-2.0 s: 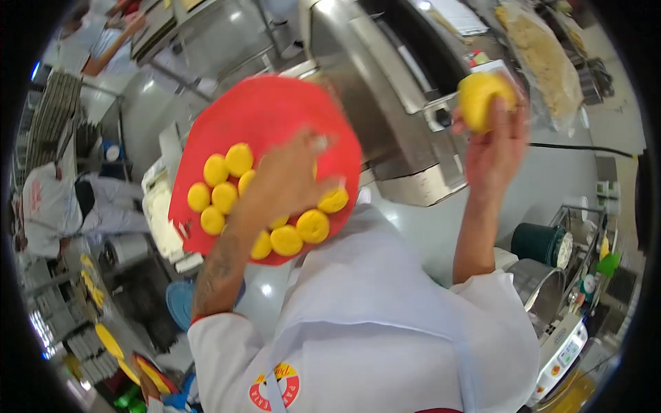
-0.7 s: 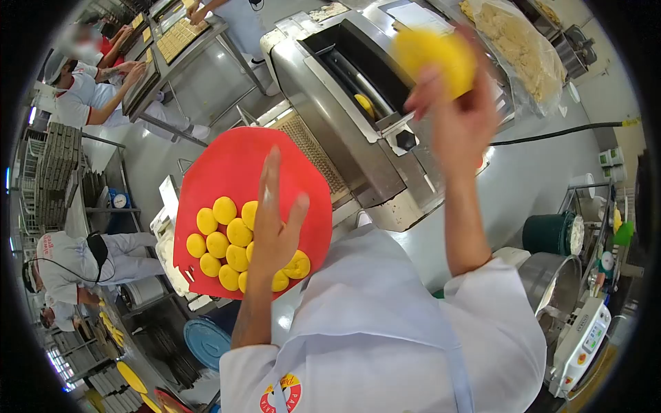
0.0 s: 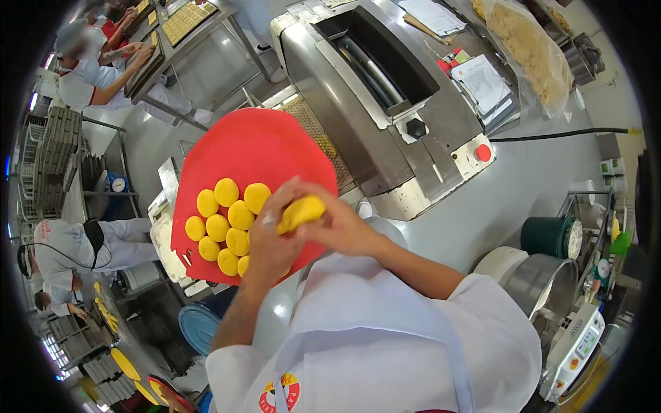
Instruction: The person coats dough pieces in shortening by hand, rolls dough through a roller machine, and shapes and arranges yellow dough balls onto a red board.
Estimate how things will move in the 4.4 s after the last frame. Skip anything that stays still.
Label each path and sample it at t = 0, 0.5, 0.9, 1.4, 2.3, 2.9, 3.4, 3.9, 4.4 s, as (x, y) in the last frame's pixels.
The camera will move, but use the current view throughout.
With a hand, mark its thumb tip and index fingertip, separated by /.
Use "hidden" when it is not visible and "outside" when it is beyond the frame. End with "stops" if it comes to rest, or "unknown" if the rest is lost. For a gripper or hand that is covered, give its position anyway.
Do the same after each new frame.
yellow dough ball: (302, 213) (458, 21) hidden hidden hidden hidden hidden hidden hidden
bunch of yellow dough rolls: hidden hidden hidden (150, 301) (176, 256) (160, 270) (120, 260) (134, 258) (127, 296)
yellow dough roll: hidden hidden hidden hidden (182, 253) (159, 265) (117, 253) (133, 251) (136, 289)
left hand: (313, 226)/(289, 183) (252, 249)/(239, 231) (188, 296)/(174, 286) (160, 323)/(165, 318) (181, 263)/(181, 263) (166, 271)/(166, 270) (130, 271)/(127, 267) (133, 268)/(131, 260) (126, 304)/(127, 299)
right hand: (300, 222)/(296, 182) (452, 35)/(463, 40) (348, 214)/(345, 204) (188, 343)/(186, 335) (178, 261)/(187, 258) (158, 270)/(161, 269) (124, 265)/(121, 255) (136, 259)/(135, 250) (132, 290)/(136, 284)

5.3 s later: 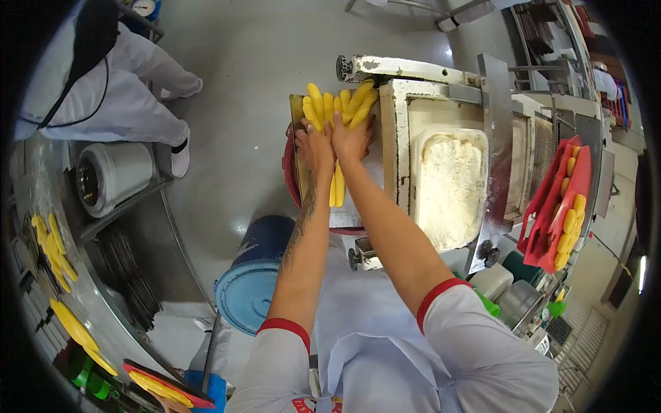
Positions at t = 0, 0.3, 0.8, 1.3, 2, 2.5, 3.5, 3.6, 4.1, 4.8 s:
bunch of yellow dough rolls: (317, 108) (321, 107) (332, 138) (372, 152) (451, 189) (446, 178) (323, 359) outside hidden hidden
bunch of yellow dough rolls: (356, 105) (355, 105) (382, 162) (506, 180) (490, 217) (563, 219) (478, 260) (342, 382) hidden hidden
curved yellow dough roll: hidden hidden hidden (365, 139) (365, 139) (365, 139) (365, 139) (365, 139) (365, 139) (348, 132)
left hand: (329, 125)/(305, 124) (338, 121)/(315, 117) (338, 137)/(342, 134) (400, 192)/(381, 181) (466, 223)/(454, 198) (464, 204)/(444, 186) (334, 389)/(317, 362) outside (216, 308)/(214, 295) (340, 181)/(322, 162)
right hand: (335, 113)/(365, 114) (341, 114)/(359, 115) (389, 156)/(385, 143) (496, 215)/(511, 196) (502, 236)/(507, 210) (568, 242)/(573, 220) (487, 291)/(493, 252) outside/(346, 392) (302, 282)/(295, 270) (345, 140)/(357, 132)

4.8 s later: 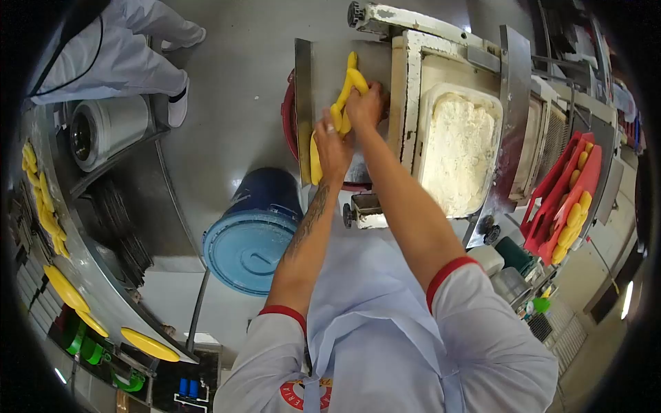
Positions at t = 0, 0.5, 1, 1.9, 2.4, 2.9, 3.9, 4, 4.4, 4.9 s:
curved yellow dough roll: (357, 82) (484, 148) (587, 179) (496, 216) hidden hidden hidden hidden hidden hidden
small bunch of yellow dough rolls: (341, 112) (346, 74) (356, 41) (456, 193) (60, 336) hidden hidden hidden hidden hidden
double yellow dough roll: (315, 159) (315, 159) (315, 159) (315, 159) (315, 159) (314, 154) (545, 353) (558, 346) (571, 341) (589, 354)
left hand: (343, 131)/(326, 109) (349, 86)/(337, 68) (391, 96)/(369, 70) (465, 226)/(452, 214) (63, 346)/(53, 327) (331, 153)/(310, 136) (567, 395)/(575, 371) unknown
right hand: (354, 89)/(367, 83) (483, 159)/(488, 132) (571, 196)/(580, 186) (497, 217)/(489, 205) unknown

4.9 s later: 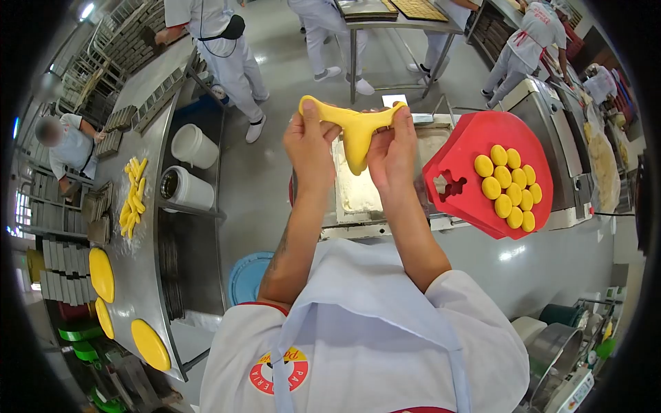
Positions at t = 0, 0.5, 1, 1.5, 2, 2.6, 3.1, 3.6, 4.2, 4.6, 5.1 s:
double yellow dough roll: (355, 129) (348, 126) (367, 119) (355, 107) (337, 101) (319, 106) (245, 117) (336, 121) (372, 161) (429, 149) (521, 221)
torn yellow dough strip: hidden hidden hidden hidden hidden hidden (420, 103) (402, 113) (412, 149) (451, 210) (530, 252)
left hand: (304, 102)/(326, 106) (238, 82)/(266, 82) (351, 101)/(373, 101) (337, 95)/(353, 95) (281, 84)/(297, 86) (196, 98)/(215, 92) (205, 88)/(241, 74) (366, 129)/(359, 125) (399, 143)/(397, 154) (422, 102)/(457, 121) (540, 230)/(547, 216)
right hand: (407, 109)/(393, 104) (442, 102)/(427, 92) (447, 84)/(423, 72) (373, 105)/(372, 95) (406, 91)/(393, 86) (445, 85)/(434, 77) (424, 92)/(420, 70) (424, 97)/(406, 86) (395, 154)/(408, 131) (462, 196)/(450, 188) (546, 240)/(538, 219)

